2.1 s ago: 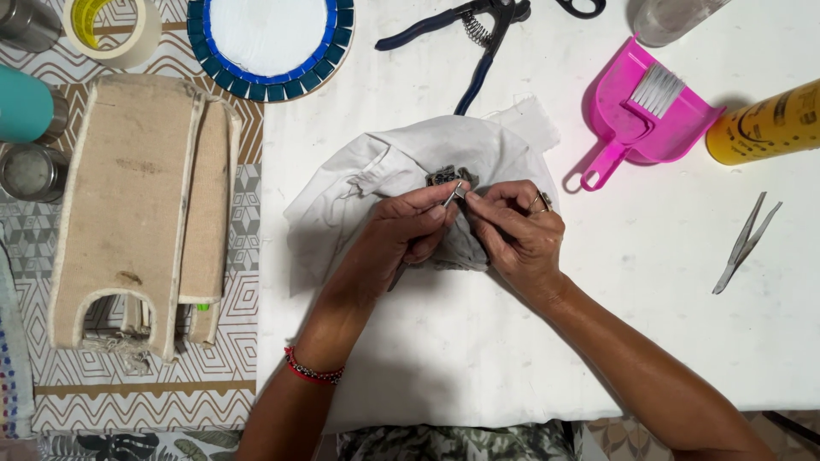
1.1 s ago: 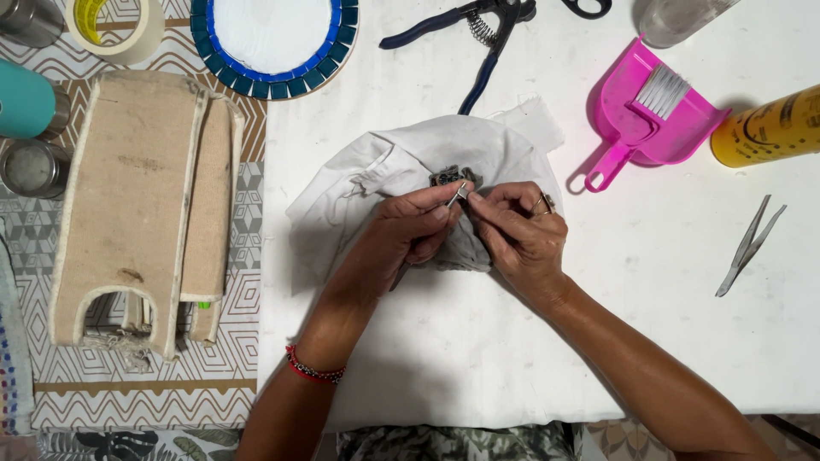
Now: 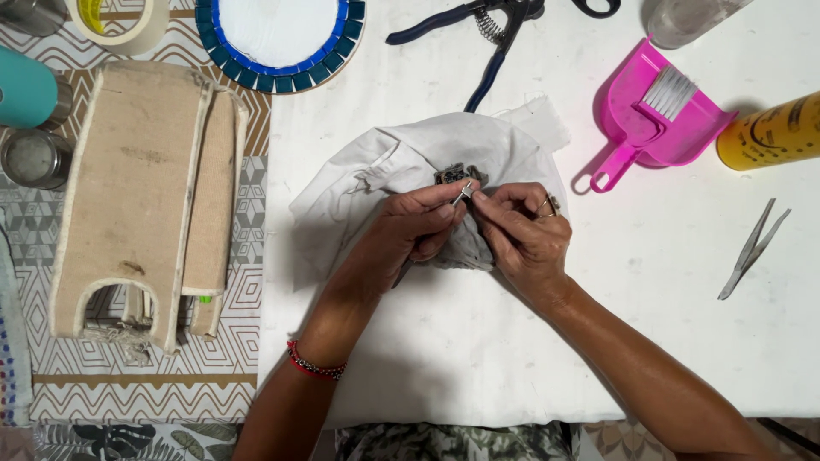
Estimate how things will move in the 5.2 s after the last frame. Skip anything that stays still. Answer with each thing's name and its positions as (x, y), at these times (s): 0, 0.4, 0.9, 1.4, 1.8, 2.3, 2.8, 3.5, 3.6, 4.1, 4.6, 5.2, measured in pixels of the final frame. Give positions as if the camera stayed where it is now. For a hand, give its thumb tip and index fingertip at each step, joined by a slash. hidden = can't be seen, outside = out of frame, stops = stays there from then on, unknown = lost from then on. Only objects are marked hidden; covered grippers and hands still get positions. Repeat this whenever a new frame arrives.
long metal tweezers: (434, 227) (435, 227) (435, 228) (458, 215) (467, 219) (468, 222) (468, 205) (472, 222) (473, 224) (465, 223) (458, 234) (459, 232)
flat metal file: hidden hidden hidden (523, 183) (517, 199) (547, 166) (554, 163) (509, 195) (517, 190) (519, 186) (514, 195) (523, 194)
left hand: (449, 213)/(466, 186) (449, 213)/(466, 186) (449, 212)/(467, 185) (457, 217)/(471, 194) (469, 225)/(479, 214) (464, 222)/(477, 217) (460, 214)/(472, 228) (476, 224)/(478, 242) (479, 226)/(482, 244) (476, 231)/(480, 243) (472, 244)/(478, 242) (476, 230)/(477, 221)
right hand: (480, 206)/(473, 195) (481, 205)/(474, 193) (481, 210)/(472, 198) (520, 185)/(521, 158) (473, 216)/(483, 198) (531, 163)/(515, 190) (529, 165)/(508, 180) (474, 207)/(479, 204) (478, 203)/(480, 202) (491, 183)/(481, 194) (477, 200)/(478, 205) (477, 208)/(489, 205)

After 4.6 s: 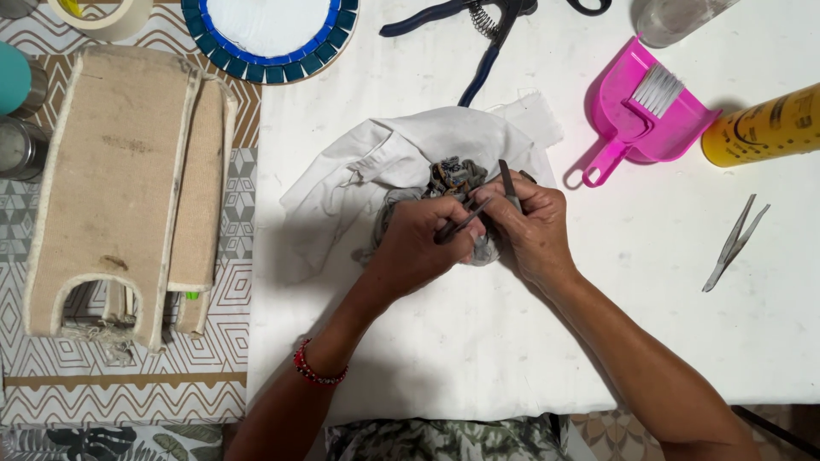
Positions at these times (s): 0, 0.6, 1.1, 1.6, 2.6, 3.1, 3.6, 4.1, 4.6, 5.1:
long metal tweezers: (454, 228) (455, 226) (456, 230) (460, 231) (459, 230) (458, 231) (462, 215) (435, 241) (432, 241) (463, 254)
flat metal file: (510, 188) (518, 187) (536, 194) (515, 221) (515, 223) (515, 224) (529, 218) (524, 223) (517, 206) (529, 220)
left hand: (467, 238)/(474, 236) (472, 223)/(473, 215) (468, 227)/(473, 223) (466, 233)/(469, 224) (464, 231)/(469, 224) (463, 232)/(470, 226) (469, 219)/(472, 207) (454, 210)/(463, 217) (451, 196)/(463, 215) (446, 204)/(463, 194)
right hand: (473, 193)/(474, 198) (473, 201)/(485, 198) (539, 200)/(527, 182) (504, 224)/(509, 204) (500, 227)/(503, 208) (502, 226)/(503, 209) (519, 224)/(523, 207) (520, 230)/(519, 213) (511, 232)/(514, 198) (474, 273)/(468, 257)

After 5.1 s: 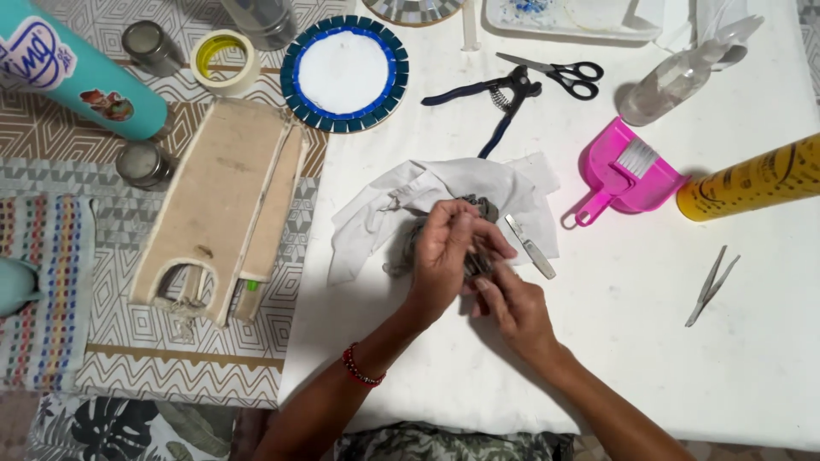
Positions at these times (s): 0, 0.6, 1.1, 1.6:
long metal tweezers: (475, 260) (468, 128) stops
crumpled gray rag: (464, 220) (472, 242) (479, 238) (458, 240)
left hand: (464, 215)/(477, 211) (463, 224)/(460, 218) (500, 245)/(489, 207) (544, 284)/(547, 252)
right hand: (483, 282)/(479, 269) (491, 128)/(488, 119) (629, 237)/(646, 220) (581, 287)/(594, 265)

